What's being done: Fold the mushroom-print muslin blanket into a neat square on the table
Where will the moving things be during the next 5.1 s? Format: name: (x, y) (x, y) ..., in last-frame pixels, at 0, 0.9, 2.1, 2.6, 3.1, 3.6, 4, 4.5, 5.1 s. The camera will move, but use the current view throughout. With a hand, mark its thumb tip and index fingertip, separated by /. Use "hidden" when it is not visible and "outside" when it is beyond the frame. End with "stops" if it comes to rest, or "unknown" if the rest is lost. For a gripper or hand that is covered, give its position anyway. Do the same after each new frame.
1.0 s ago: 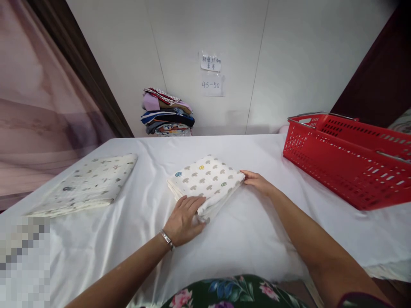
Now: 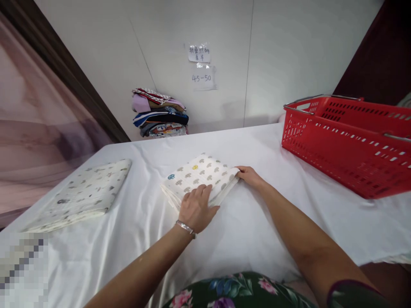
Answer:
mushroom-print muslin blanket: (201, 179) (200, 183) (203, 188) stops
left hand: (215, 205)/(211, 188) (207, 189)/(206, 190) (211, 176)/(209, 168) (213, 175)/(210, 169) (212, 175)/(208, 166) (211, 169)/(208, 161) (211, 170)/(207, 161) (214, 168)/(210, 162) (233, 177)/(234, 177)
right hand: (235, 174)/(230, 170) (232, 186)/(225, 183) (230, 187)/(225, 185) (233, 188)/(229, 188) (230, 189)/(226, 188) (232, 194)/(229, 195) (228, 197)/(223, 196) (228, 200)/(222, 200) (228, 202)/(225, 204)

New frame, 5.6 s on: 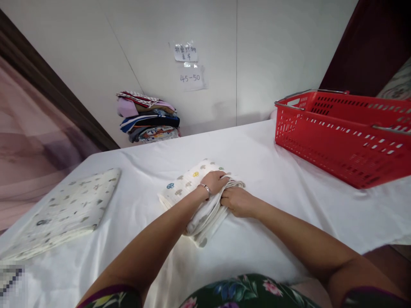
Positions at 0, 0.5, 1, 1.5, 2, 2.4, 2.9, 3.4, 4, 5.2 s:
left hand: (228, 178)/(228, 182) (230, 178)/(228, 183) (229, 177)/(225, 184) (231, 179)/(228, 179) (230, 180)/(226, 183) (229, 180)/(227, 183) (230, 180)/(226, 185) (232, 178)/(226, 186) (207, 169)/(200, 163) (204, 161)/(197, 164)
right hand: (227, 205)/(224, 207) (243, 187)/(238, 187) (238, 185)/(237, 182) (238, 185)/(237, 183) (238, 185)/(234, 183) (237, 185)/(233, 183) (239, 186)/(237, 187) (241, 185)/(235, 183) (240, 185)/(238, 185) (240, 180)/(236, 178)

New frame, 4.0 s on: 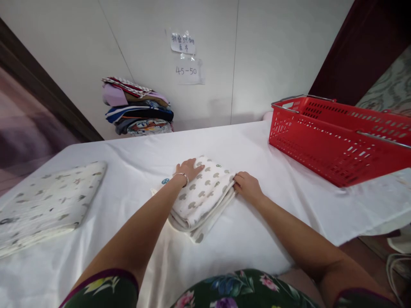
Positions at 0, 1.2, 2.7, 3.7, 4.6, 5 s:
mushroom-print muslin blanket: (198, 192) (197, 188) (197, 184) (197, 183) (199, 186) (191, 190)
left hand: (203, 166)/(196, 159) (200, 157)/(192, 160) (209, 200)/(214, 191) (213, 215)/(214, 198) (207, 227)/(209, 220) (197, 224)/(202, 218)
right hand: (236, 183)/(234, 182) (236, 178)/(232, 175) (237, 177)/(237, 174) (237, 177)/(233, 173) (237, 178)/(234, 172) (223, 190)/(218, 181)

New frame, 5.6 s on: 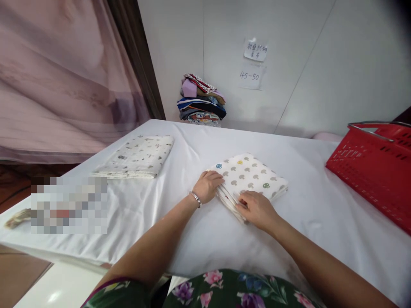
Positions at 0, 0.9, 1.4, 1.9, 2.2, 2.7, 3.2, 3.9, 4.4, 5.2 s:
left hand: (218, 183)/(226, 182) (218, 184)/(225, 183) (219, 181)/(224, 180) (217, 185)/(223, 185) (216, 187)/(223, 184) (218, 185)/(223, 186) (217, 185)/(222, 186) (213, 184)/(218, 186) (212, 189)/(218, 183) (250, 194)/(250, 187)
right hand: (239, 204)/(244, 208) (237, 206)/(241, 209) (242, 202)/(241, 206) (239, 205)/(240, 208) (240, 206)/(239, 206) (245, 204)/(244, 207) (244, 208)/(240, 207) (238, 215)/(234, 214) (243, 220)/(231, 207) (279, 228)/(268, 208)

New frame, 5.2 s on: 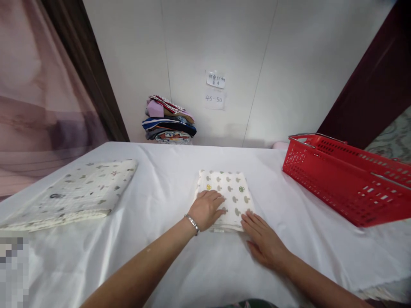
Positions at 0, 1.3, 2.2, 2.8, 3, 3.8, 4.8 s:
mushroom-print muslin blanket: (223, 198) (225, 204) (230, 207) (226, 210) (226, 209) (224, 204) (220, 197)
left hand: (222, 212)/(222, 204) (218, 197)/(210, 184) (219, 200)/(211, 187) (219, 205)/(212, 191) (218, 208)/(212, 193) (214, 205)/(212, 191) (250, 199)/(243, 185)
right hand: (254, 241)/(241, 223) (230, 191)/(234, 180) (200, 178)/(201, 177) (199, 175)/(197, 176) (198, 174)/(196, 176) (199, 181)/(197, 173) (256, 203)/(249, 199)

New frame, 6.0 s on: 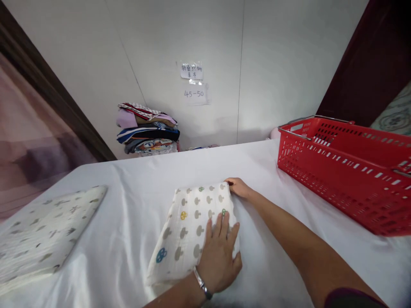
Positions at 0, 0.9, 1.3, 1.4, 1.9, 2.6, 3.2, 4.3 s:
mushroom-print muslin blanket: (195, 227) (195, 227) (195, 227) (194, 228) (195, 227) (195, 228) (195, 228) (210, 226)
left hand: (239, 254)/(240, 223) (238, 253)/(240, 223) (240, 254)/(239, 224) (241, 254)/(239, 224) (241, 254)/(239, 223) (243, 254)/(239, 223) (235, 298)/(235, 257) (181, 230)/(173, 219)
right hand: (227, 189)/(222, 186) (228, 186)/(229, 188) (222, 185)/(228, 188) (221, 185)/(229, 188) (227, 186)/(234, 186) (213, 197)/(213, 185) (204, 228)/(206, 206) (236, 214)/(232, 201)

